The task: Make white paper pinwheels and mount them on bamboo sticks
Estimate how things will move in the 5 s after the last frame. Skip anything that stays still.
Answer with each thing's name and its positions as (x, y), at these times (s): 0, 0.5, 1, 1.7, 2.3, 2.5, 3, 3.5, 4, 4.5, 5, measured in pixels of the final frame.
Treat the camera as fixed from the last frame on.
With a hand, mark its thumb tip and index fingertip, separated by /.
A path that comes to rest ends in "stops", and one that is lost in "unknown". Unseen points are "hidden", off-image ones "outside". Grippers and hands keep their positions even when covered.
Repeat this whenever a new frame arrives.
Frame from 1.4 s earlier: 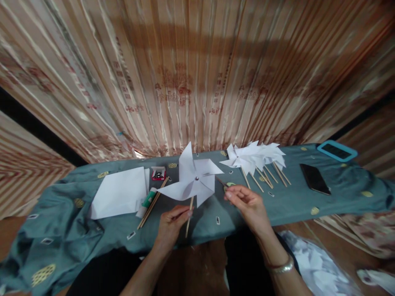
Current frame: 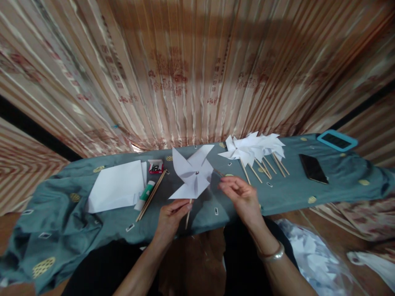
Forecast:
right hand: (217, 186)/(218, 183) (213, 190)/(214, 181) (200, 204)/(199, 201) (215, 187)/(216, 177) (207, 197)/(206, 187) (194, 212)/(193, 206) (223, 185)/(224, 176) (206, 198)/(204, 193) (228, 181)/(229, 175) (212, 194)/(212, 183) (194, 210)/(193, 201)

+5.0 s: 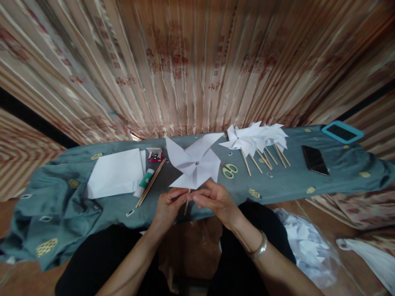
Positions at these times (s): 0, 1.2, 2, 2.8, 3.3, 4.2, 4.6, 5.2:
white paper pinwheel on a bamboo stick: (196, 164) (196, 166) (196, 166) (195, 166) (176, 157) (230, 137) (230, 142) (230, 142)
left hand: (191, 194)/(191, 193) (193, 197)/(193, 195) (192, 198)/(192, 194) (192, 197)/(192, 196) (187, 188)/(187, 185) (165, 188)/(166, 180) (142, 194)/(148, 187) (149, 208)/(149, 192)
right hand: (193, 196)/(193, 188) (195, 195)/(193, 182) (216, 177)/(219, 166) (192, 196)/(191, 180) (188, 200)/(188, 198) (238, 164)/(238, 166) (241, 164)/(244, 166) (136, 181)/(135, 174)

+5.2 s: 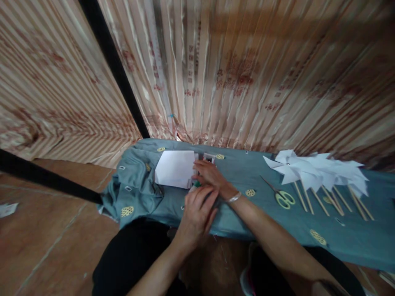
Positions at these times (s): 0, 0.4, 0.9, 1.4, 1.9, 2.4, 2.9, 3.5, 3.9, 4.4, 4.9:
square sheet of white paper: (175, 168) (174, 169) (174, 168) (202, 148) (248, 199) (240, 199) (235, 196) (235, 196) (235, 196) stops
left hand: (214, 207)/(218, 192) (222, 216)/(224, 197) (223, 215)/(226, 196) (222, 209)/(224, 190) (233, 217)/(242, 202) (228, 208)/(230, 199) (238, 230)/(243, 210) (238, 231)/(239, 206) (237, 232)/(237, 207) (238, 233)/(238, 207) (232, 229)/(234, 208)
right hand: (193, 177)/(193, 171) (184, 181)/(182, 168) (185, 170)/(185, 175) (223, 152)/(220, 158) (252, 225)/(245, 223) (251, 205)/(246, 198) (248, 199)/(245, 191) (248, 197)/(244, 190) (249, 197)/(244, 190) (242, 202)/(247, 186) (256, 207)/(263, 193)

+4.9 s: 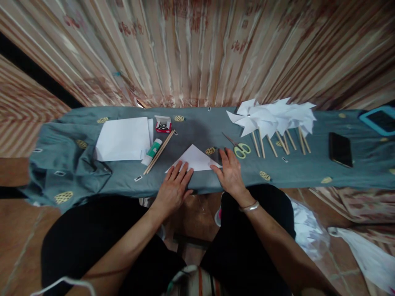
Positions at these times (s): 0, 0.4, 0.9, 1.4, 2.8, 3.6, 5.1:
square sheet of white paper: (193, 160) (194, 160) (191, 160) (198, 154) (203, 174) (197, 166) (193, 166)
left hand: (190, 189)/(192, 170) (175, 194)/(172, 175) (176, 192)/(171, 173) (185, 178)/(174, 156) (188, 184)/(194, 183) (181, 175)/(183, 181) (205, 189)/(203, 169)
right hand: (212, 165)/(220, 150) (223, 164)/(222, 153) (212, 167)/(211, 160) (218, 171)/(217, 171) (222, 177)/(213, 172) (213, 164)/(210, 163) (210, 162)/(209, 159)

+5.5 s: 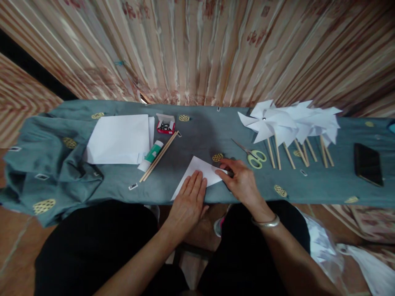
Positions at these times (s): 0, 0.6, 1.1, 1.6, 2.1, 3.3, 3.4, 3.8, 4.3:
square sheet of white paper: (197, 175) (200, 174) (199, 179) (198, 178) (193, 181) (203, 169) (203, 169) (207, 170) (209, 162)
left hand: (207, 203)/(207, 180) (196, 202)/(203, 182) (169, 220)/(177, 197) (171, 210)/(175, 189) (165, 212)/(170, 190) (172, 203)/(168, 183) (178, 194)/(173, 174) (187, 178)/(188, 156) (186, 176)/(192, 162)
right hand: (216, 170)/(217, 162) (218, 178)/(223, 160) (237, 174)/(231, 163) (219, 181)/(217, 177) (225, 179)/(222, 181) (228, 174)/(226, 171) (225, 175)/(222, 170) (238, 165)/(234, 155) (250, 162)/(248, 155)

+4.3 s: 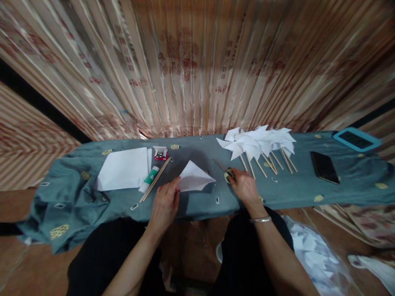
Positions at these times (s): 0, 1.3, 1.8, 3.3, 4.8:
square sheet of white paper: (194, 178) (179, 162) (177, 158) (182, 162) (184, 164)
scissors with light green handles: (228, 173) (218, 179) (203, 190) stops
left hand: (178, 192)/(182, 180) (166, 161)/(166, 160) (166, 159)/(166, 159) (171, 162)/(171, 160) (176, 165)/(175, 161)
right hand: (230, 176)/(228, 170) (220, 186)/(213, 179) (204, 200)/(195, 192) (202, 201)/(196, 193) (201, 199)/(197, 192)

